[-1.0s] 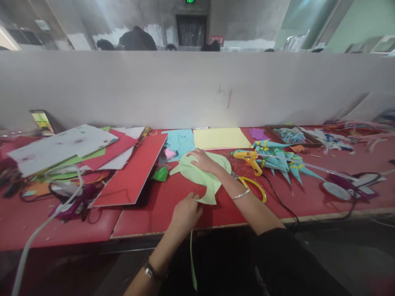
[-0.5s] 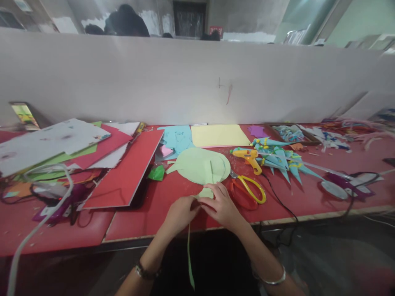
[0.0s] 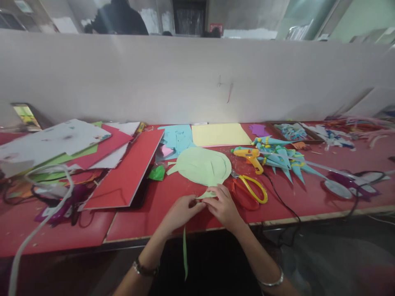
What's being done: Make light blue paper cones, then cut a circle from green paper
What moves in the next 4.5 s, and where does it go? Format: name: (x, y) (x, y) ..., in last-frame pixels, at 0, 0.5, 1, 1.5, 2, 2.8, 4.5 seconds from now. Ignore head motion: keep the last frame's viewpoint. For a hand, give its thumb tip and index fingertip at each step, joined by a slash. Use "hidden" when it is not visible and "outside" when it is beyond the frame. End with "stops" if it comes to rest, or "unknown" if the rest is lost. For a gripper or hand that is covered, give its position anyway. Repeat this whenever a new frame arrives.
long tapered green paper strip: (185, 245) (182, 245) (180, 231) (195, 206) (186, 200) (181, 200) (229, 221)
left hand: (204, 203)/(201, 208) (202, 201)/(199, 209) (188, 196)/(188, 201) (177, 177)/(179, 176) (184, 185)/(185, 191) (178, 186)/(182, 188) (209, 193)/(209, 192)
right hand: (207, 201)/(202, 202) (204, 202)/(202, 205) (205, 211)/(203, 207) (192, 204)/(194, 214) (206, 178)/(210, 172) (206, 184)/(209, 171) unknown

